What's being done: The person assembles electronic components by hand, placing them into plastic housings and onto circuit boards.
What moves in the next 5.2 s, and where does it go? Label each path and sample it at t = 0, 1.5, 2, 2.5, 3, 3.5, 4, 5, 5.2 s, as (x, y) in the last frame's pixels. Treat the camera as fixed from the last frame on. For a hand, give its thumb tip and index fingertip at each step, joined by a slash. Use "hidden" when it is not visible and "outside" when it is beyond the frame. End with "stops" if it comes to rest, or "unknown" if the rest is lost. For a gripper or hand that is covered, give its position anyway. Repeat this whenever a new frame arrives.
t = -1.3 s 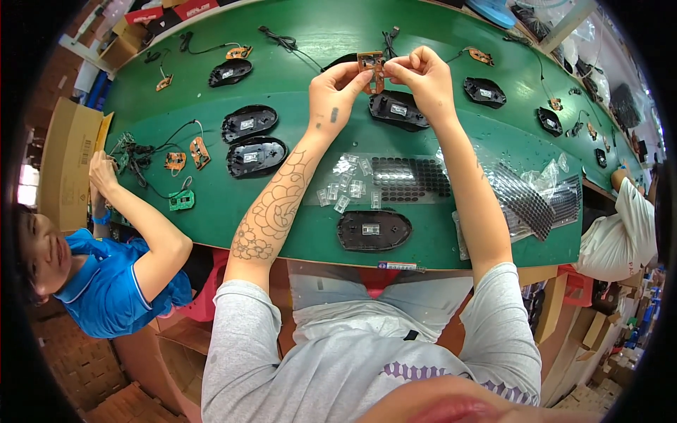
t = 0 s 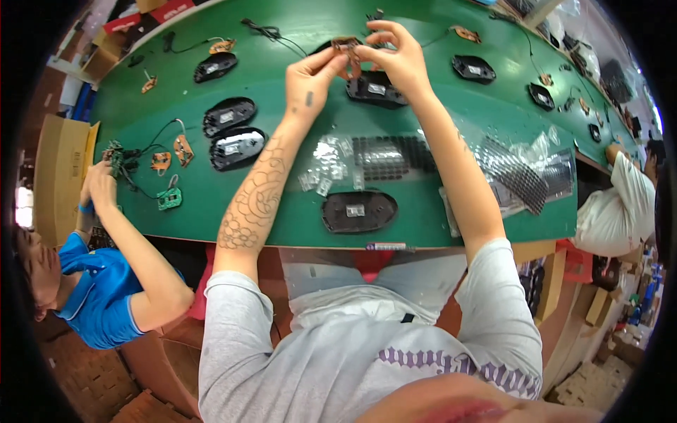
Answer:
brown circuit board with black cable: (347, 55) (391, 81) (390, 81) (388, 82) (382, 80) (373, 77) (366, 77) (358, 82) (357, 81)
small black adhesive pad: hidden hidden hidden hidden (416, 146) (399, 49) (385, 68) (379, 72) (379, 72)
left hand: (347, 64)/(350, 50) (375, 87)/(380, 75) (375, 87)/(380, 75) (377, 87)/(379, 76) (375, 84)/(380, 71) (377, 84)/(381, 71) (374, 83)/(375, 77) stops
right hand: (364, 49)/(367, 43) (418, 142)/(415, 139) (421, 144)/(418, 140) (420, 144)/(420, 143) (421, 148)/(421, 145) (408, 55)/(402, 49) (388, 67)/(385, 63) (385, 73)/(384, 72) (385, 74)/(383, 72)

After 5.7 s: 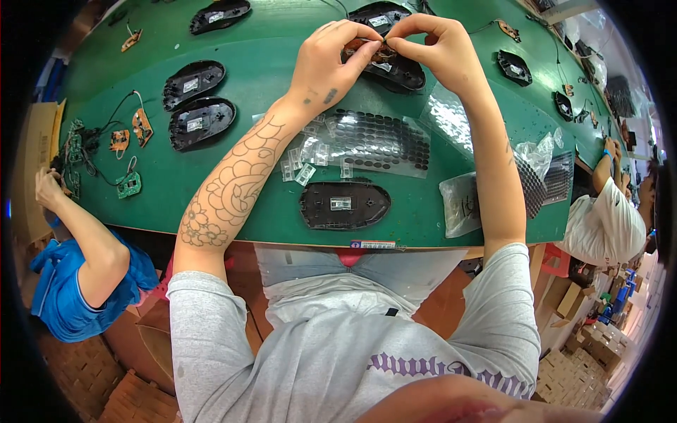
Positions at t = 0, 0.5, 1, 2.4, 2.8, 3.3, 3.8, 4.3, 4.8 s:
brown circuit board with black cable: (376, 51) (397, 44) (400, 44) outside outside outside outside outside outside
left hand: (375, 49)/(377, 43) (372, 47)/(376, 43) (373, 47)/(376, 43) outside outside outside outside outside (343, 32)/outside
right hand: (391, 43)/(388, 40) (398, 34)/(389, 19) (396, 44)/(393, 39) (433, 21)/(430, 23) (431, 19)/(428, 22) (435, 19)/(430, 23) (434, 19)/(428, 23) (434, 20)/(428, 24) (479, 57)/(473, 47)

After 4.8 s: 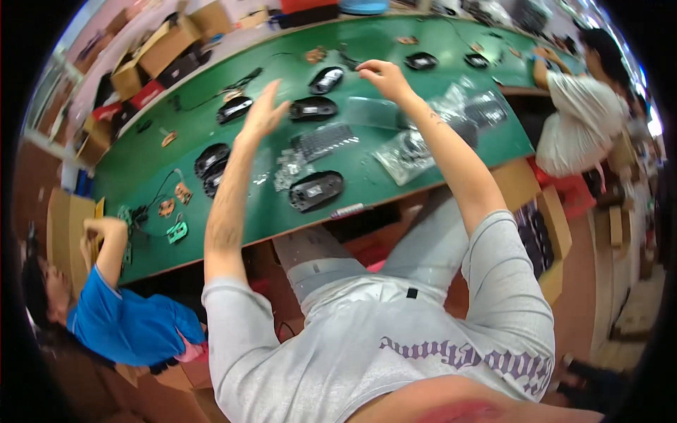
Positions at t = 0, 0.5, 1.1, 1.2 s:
left hand: (286, 107)/(277, 86) (260, 195)/(248, 179) (242, 200)/(240, 190) (241, 200)/(240, 190)
right hand: (364, 74)/(360, 72) (389, 124)/(388, 110) (386, 126)/(392, 113) (385, 126)/(392, 114)

